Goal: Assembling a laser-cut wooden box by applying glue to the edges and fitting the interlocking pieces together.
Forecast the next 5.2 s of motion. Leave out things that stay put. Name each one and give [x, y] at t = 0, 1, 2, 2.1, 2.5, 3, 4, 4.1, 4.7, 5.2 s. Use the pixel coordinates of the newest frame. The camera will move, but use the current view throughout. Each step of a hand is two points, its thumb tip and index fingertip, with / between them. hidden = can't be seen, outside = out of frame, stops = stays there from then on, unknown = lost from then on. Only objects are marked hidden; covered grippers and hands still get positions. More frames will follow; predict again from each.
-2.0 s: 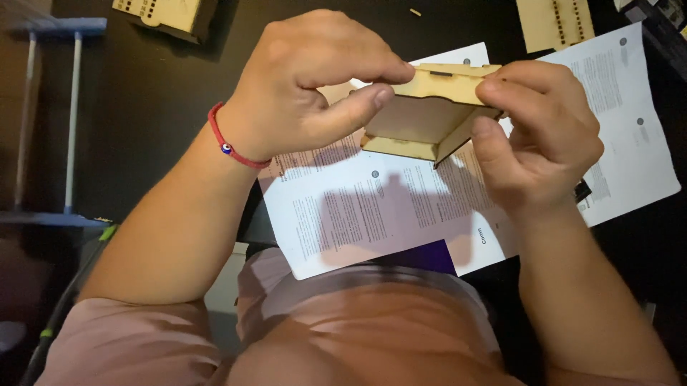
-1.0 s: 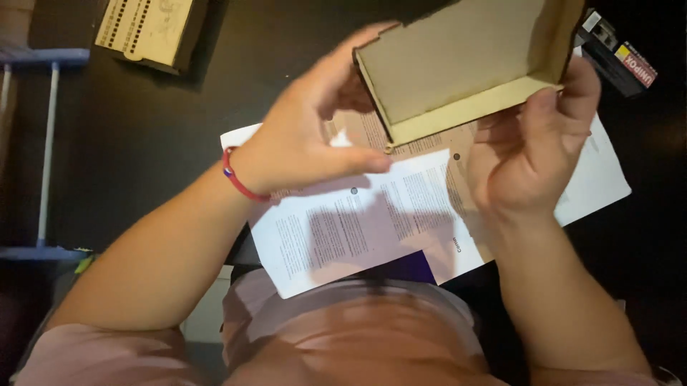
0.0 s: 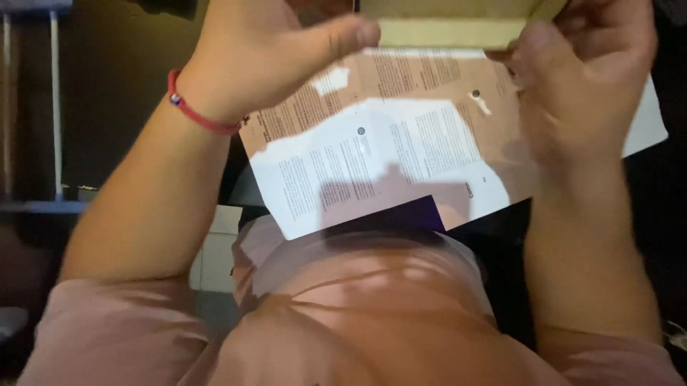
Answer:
partly assembled laser-cut wooden box: [451, 19] [424, 113] [430, 112] [427, 113] [429, 112] [435, 112] [427, 110] [428, 112] [432, 111] [436, 111]
left hand: [377, 44]/[355, 13] [369, 138]/[387, 99] [370, 126]/[341, 140] [369, 128]/[342, 139] [368, 123]/[335, 141] [371, 126]/[340, 143] [368, 132]/[347, 131] [361, 135]/[369, 122] [374, 130]/[359, 125] [383, 133]/[355, 129]
right hand: [527, 34]/[553, 6] [485, 120]/[504, 78] [476, 132]/[472, 123] [477, 133]/[472, 124] [470, 138]/[472, 115] [465, 139]/[483, 91] [477, 122]/[471, 150] [477, 123]/[473, 129] [478, 131]/[499, 174] [481, 132]/[502, 173]

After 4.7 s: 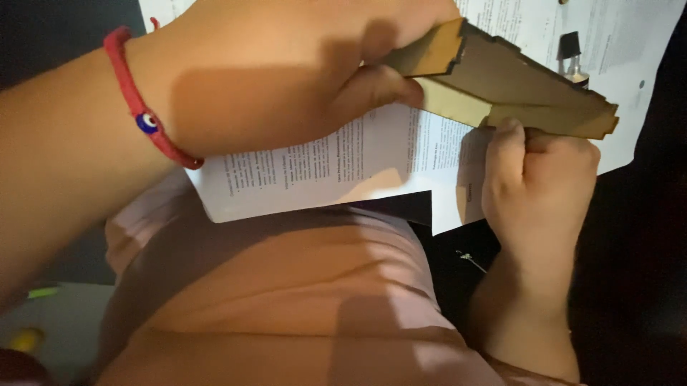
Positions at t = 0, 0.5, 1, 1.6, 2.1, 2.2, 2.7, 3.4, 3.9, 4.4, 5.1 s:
left hand: [425, 84]/[401, 64] [427, 92]/[390, 69] [427, 79]/[401, 70] [434, 88]/[394, 67] [431, 87]/[462, 60] [430, 91]/[458, 62] [432, 86]/[407, 84] [432, 82]/[421, 56] [431, 78]/[424, 68] [393, 102]/[454, 12] [392, 104]/[461, 16]
right hand: [519, 124]/[524, 186] [516, 126]/[525, 185] [520, 122]/[523, 178] [541, 113]/[529, 163] [544, 112]/[525, 156] [542, 112]/[519, 139] [539, 114]/[534, 177] [486, 125]/[514, 90] [486, 123]/[509, 97] [483, 122]/[503, 104] [485, 126]/[507, 96]

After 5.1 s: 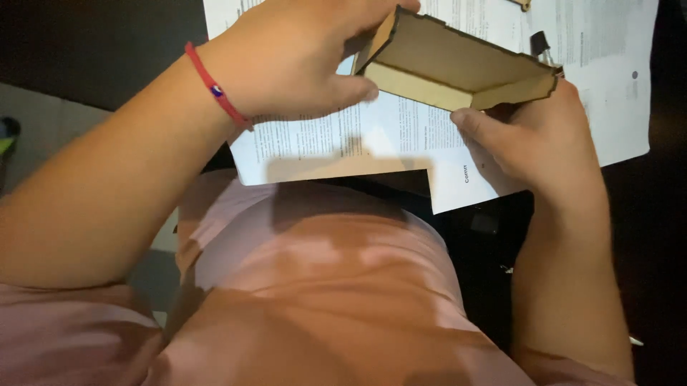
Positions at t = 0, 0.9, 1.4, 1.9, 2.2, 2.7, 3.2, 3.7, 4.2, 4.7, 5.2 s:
partly assembled laser-cut wooden box: [456, 64] [454, 68] [456, 66] [456, 64] [456, 65] [453, 66] [455, 66] [458, 66] outside outside outside
left hand: [367, 92]/[407, 24] [370, 81]/[355, 73] [370, 82]/[347, 71] [371, 78]/[358, 75] [368, 74]/[358, 72] [365, 73]/[364, 65] [370, 70]/[359, 55] [374, 69]/[355, 76] [360, 16]/[362, 3] [365, 46]/outside [362, 22]/outside
right hand: [459, 116]/[478, 93] [495, 100]/[493, 122] [489, 99]/[497, 137] [491, 97]/[502, 136] [491, 93]/[511, 142] [487, 93]/[486, 118] [488, 92]/[492, 128] [485, 133]/[493, 125] [479, 144]/[495, 105] [508, 122]/[670, 70] [512, 67]/[650, 33]

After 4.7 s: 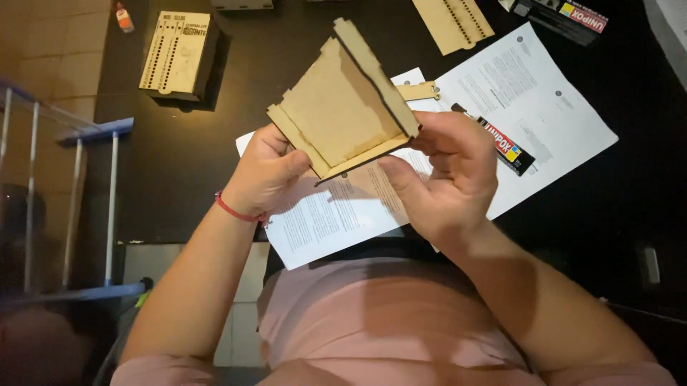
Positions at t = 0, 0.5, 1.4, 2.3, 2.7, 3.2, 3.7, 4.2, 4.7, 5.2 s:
partly assembled laser-cut wooden box: [343, 113] [347, 99] [360, 111] [382, 146] [384, 146] [384, 146] [374, 133] [377, 145] [378, 151] [380, 150]
left hand: [307, 159]/[330, 126] [307, 150]/[331, 124] [315, 151]/[325, 133] [336, 173]/[334, 165] [340, 168]/[326, 170] [330, 177]/[325, 140] unknown
right hand: [385, 166]/[431, 119] [379, 142]/[427, 106] [416, 140]/[440, 129] [421, 156]/[422, 145] [426, 158]/[422, 151] [428, 159]/[425, 152] [445, 76]/[433, 91] [430, 90]/[425, 121] [417, 102]/[426, 126] [419, 98]/[426, 128]

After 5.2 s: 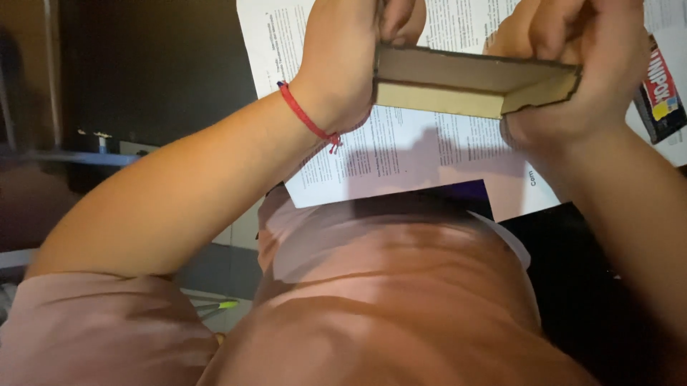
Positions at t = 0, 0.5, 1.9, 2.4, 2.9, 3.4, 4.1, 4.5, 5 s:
partly assembled laser-cut wooden box: [467, 81] [468, 79] [437, 78] [440, 74] [441, 64] [440, 61] [442, 61] [461, 47] [446, 55]
printed white paper sheets: [467, 123] [467, 123] [467, 123] [467, 123] [467, 123] [467, 123] [467, 123] [519, 102] [511, 103]
left hand: [395, 6]/[372, 37] outside/[377, 29] [384, 109]/[405, 0] [387, 106]/[405, 39] [366, 97]/[372, 59] [371, 73]/[351, 83] [366, 83]/[366, 83] [362, 77]/[358, 85] [355, 87]/[349, 87]
right hand: outside/[558, 53] outside/[555, 51] [471, 72]/[499, 88] [470, 67]/[491, 80] [473, 53]/[503, 65] [474, 47]/[510, 64] [491, 39]/outside [423, 197]/[432, 173] [410, 216]/[418, 161]

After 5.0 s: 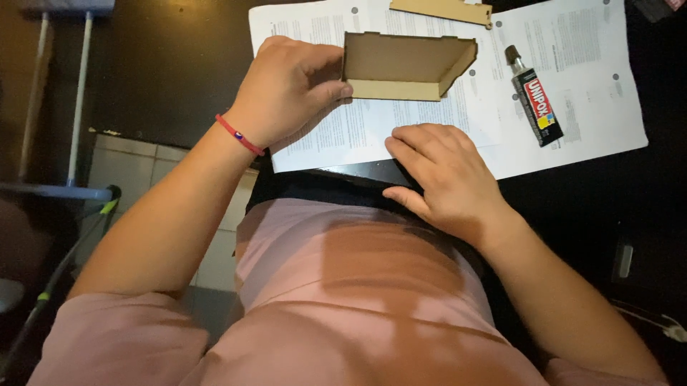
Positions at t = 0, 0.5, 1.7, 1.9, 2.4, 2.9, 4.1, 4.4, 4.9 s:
partly assembled laser-cut wooden box: [406, 66] [398, 66] [402, 63] [405, 67] [406, 65] [406, 66] [405, 65] [403, 65] [396, 82]
printed white paper sheets: [451, 105] [438, 92] stops
left hand: [345, 87]/[341, 87] [334, 98]/[321, 95] [325, 96]/[316, 89] [327, 94]/[325, 87] [331, 88]/[327, 88] [338, 84]/[325, 88] [342, 83]/[327, 85] [344, 80]/[325, 85] [344, 79]/[327, 98]
right hand: [385, 191]/[390, 146] [441, 99]/[448, 102] [451, 107]/[464, 108] [449, 101]/[457, 115] [441, 95]/[456, 116] [440, 81]/[455, 116] [439, 83]/[458, 115] [437, 79]/[455, 111] [435, 95]/[447, 112]

